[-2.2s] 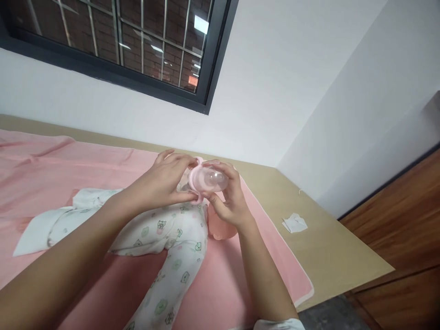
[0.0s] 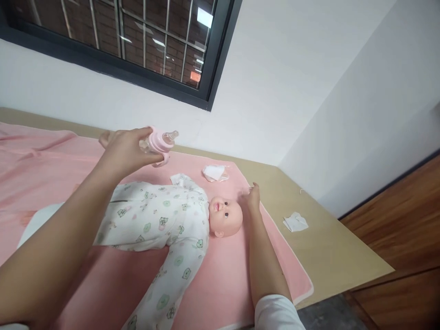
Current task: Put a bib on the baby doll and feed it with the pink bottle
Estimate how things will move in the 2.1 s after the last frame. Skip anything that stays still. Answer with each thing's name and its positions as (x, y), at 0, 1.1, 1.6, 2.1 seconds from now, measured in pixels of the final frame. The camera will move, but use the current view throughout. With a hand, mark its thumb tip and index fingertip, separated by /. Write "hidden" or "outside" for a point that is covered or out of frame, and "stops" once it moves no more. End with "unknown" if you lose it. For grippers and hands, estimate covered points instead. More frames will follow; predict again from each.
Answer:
pink baby bottle: (155, 143) (137, 165) stops
left hand: (161, 153)/(152, 137) (144, 171)/(138, 167) (145, 171)/(142, 167) (147, 172)/(143, 167)
right hand: (241, 192)/(252, 181) (241, 197)/(252, 189) stops

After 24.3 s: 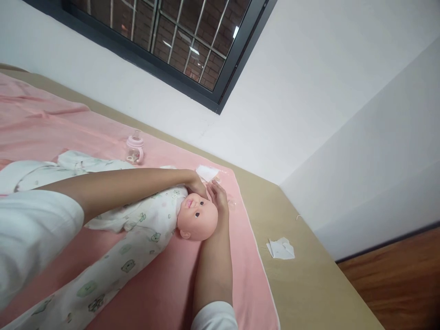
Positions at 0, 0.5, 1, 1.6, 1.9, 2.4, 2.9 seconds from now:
white tissue: (208, 172) (208, 172) (216, 181) (187, 173) (179, 171) (181, 167) (182, 161)
right hand: (212, 184)/(213, 181) (210, 182)/(210, 177) (224, 169)/(225, 177) (196, 166)/(193, 162) (188, 166)/(175, 158) (195, 156)/(197, 139) (191, 159)/(205, 132)

